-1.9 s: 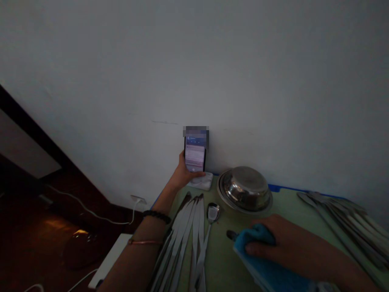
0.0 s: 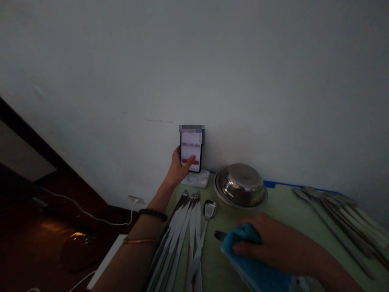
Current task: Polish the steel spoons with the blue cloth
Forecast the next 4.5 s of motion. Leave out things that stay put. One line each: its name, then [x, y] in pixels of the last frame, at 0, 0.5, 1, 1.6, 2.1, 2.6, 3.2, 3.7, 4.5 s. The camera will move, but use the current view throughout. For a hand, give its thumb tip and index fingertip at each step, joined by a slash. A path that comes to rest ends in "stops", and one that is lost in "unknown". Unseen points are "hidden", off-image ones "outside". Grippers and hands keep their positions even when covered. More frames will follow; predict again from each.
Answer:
blue cloth: [254, 260] [278, 262] [349, 231] [361, 242] [333, 230] [363, 289] [361, 227] [340, 209] [372, 276]
steel spoon: [220, 236] [235, 217] [289, 206] [297, 207] [305, 201] [315, 195] [322, 197] [292, 214] [311, 216]
left hand: [192, 156]/[183, 146] [209, 160]/[189, 136] [336, 236]/[324, 164] [335, 228]/[321, 210] [319, 200]/[313, 195] [287, 162]/[280, 162] [329, 230]/[308, 243] [301, 233]/[295, 255] [339, 183]/[308, 209]
right hand: [237, 246]/[237, 236] [255, 234]/[256, 232] [337, 185]/[330, 210] [349, 197]/[328, 218] [337, 190]/[306, 200] [335, 243]/[306, 222] [353, 202]/[335, 187] [363, 183]/[325, 188] [355, 231]/[343, 242]

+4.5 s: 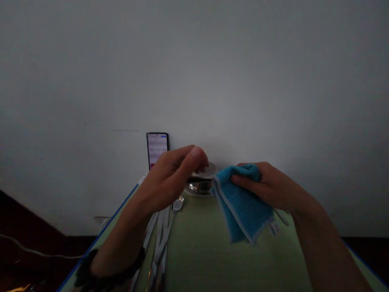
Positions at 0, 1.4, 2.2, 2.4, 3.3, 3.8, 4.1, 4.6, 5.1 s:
blue cloth: [242, 203] [249, 213] [248, 157] [245, 159] [244, 167] [240, 184] [242, 168] [246, 194] [249, 220]
steel spoon: [210, 176] hidden hidden hidden hidden [219, 177] [218, 176] [216, 174] [218, 184]
left hand: [201, 151]/[207, 172] [221, 188]/[212, 198] [232, 173]/[222, 196] [240, 181]/[239, 198] [235, 173]/[228, 195] [221, 174]/[210, 195] [230, 177]/[221, 194] [213, 162]/[206, 182] [231, 169]/[216, 197]
right hand: [232, 180]/[237, 192] [229, 201]/[228, 194] [258, 141]/[248, 148] [259, 147]/[246, 150] [246, 150]/[238, 156] [241, 161]/[235, 163] [245, 149]/[235, 151] [240, 169]/[239, 178] [226, 201]/[226, 202]

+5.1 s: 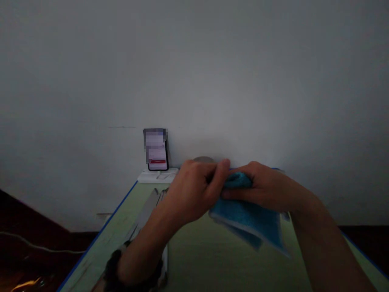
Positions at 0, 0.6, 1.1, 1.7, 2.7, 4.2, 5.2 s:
blue cloth: [247, 213] [250, 207] [249, 146] [249, 144] [227, 153] [250, 211] [231, 171]
steel spoon: [215, 178] [218, 190] [229, 184] [232, 184] [236, 151] [213, 186] [206, 156]
left hand: [228, 162]/[213, 191] [218, 189]/[203, 203] [218, 213]/[219, 213] [224, 203]/[221, 189] [212, 180]/[209, 187] unknown
right hand: [224, 194]/[224, 196] [233, 195]/[225, 192] [259, 128]/[253, 127] [266, 125]/[253, 131] [242, 135]/[231, 136] [230, 195]/[218, 177] [242, 145]/[232, 142]

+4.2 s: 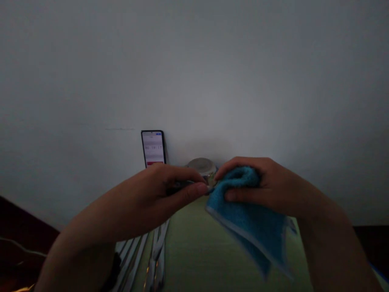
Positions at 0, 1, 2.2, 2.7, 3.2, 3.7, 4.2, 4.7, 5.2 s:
blue cloth: [249, 216] [229, 174] [237, 173] [231, 180] [238, 176] [241, 149] [233, 194] [251, 148] [225, 160]
steel spoon: [210, 190] [204, 158] [208, 168] [213, 171] [219, 175] [224, 179] [195, 177] hidden hidden
right hand: [228, 199]/[216, 180] [241, 147]/[230, 144] [234, 161]/[229, 163] [228, 165]/[228, 173] [232, 158]/[240, 171] [251, 141]/[237, 152] [224, 180]/[225, 181] [255, 135]/[246, 144] [229, 153]/[223, 145]

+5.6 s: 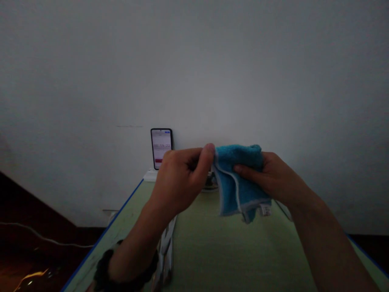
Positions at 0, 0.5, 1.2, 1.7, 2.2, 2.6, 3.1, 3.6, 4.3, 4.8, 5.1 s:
blue cloth: [241, 180] [235, 159] [231, 225] [240, 192] [261, 144] [278, 159] [239, 150] [250, 143] [245, 147] [260, 139] [264, 141]
steel spoon: hidden hidden [227, 174] [211, 179] [239, 175] [247, 189] [233, 184] [243, 179] [238, 179] [238, 162] [240, 171]
left hand: [215, 149]/[206, 177] [222, 154]/[207, 177] [230, 165]/[222, 175] [212, 169]/[210, 175] [262, 197]/[236, 209] [264, 216]/[232, 229] [242, 199]/[227, 212] [253, 205]/[237, 213] [248, 201]/[234, 210] [235, 193]/[226, 195] [221, 191]/[216, 180]
right hand: [234, 169]/[230, 169] [238, 148]/[233, 143] [220, 202]/[213, 207] [240, 181]/[235, 179] [273, 133]/[263, 131] [285, 139]/[279, 144] [246, 143]/[241, 148] [262, 135]/[255, 151] [252, 139]/[244, 143] [268, 135]/[260, 137] [271, 135]/[264, 134]

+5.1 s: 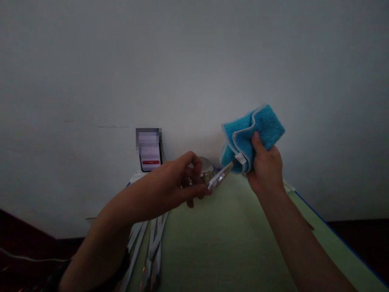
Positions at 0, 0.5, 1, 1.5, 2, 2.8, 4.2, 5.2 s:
blue cloth: [250, 138] [240, 138] [235, 142] [238, 139] [239, 143] [217, 199] [235, 166] [244, 143]
steel spoon: [227, 169] [219, 171] [220, 170] [217, 169] [211, 154] [207, 169] [208, 158] [220, 169]
left hand: [208, 191]/[203, 179] [210, 194]/[202, 207] [213, 189]/[205, 204] [206, 186]/[199, 202] [202, 160]/[192, 178] [204, 176]/[195, 190] [194, 162]/[183, 178] [223, 180]/[211, 195]
right hand: [256, 133]/[251, 131] [247, 136]/[238, 137] [242, 136]/[234, 137] [246, 136]/[238, 133] [243, 137]/[237, 138] [213, 188]/[211, 192] [233, 156]/[228, 157] [256, 129]/[244, 131]

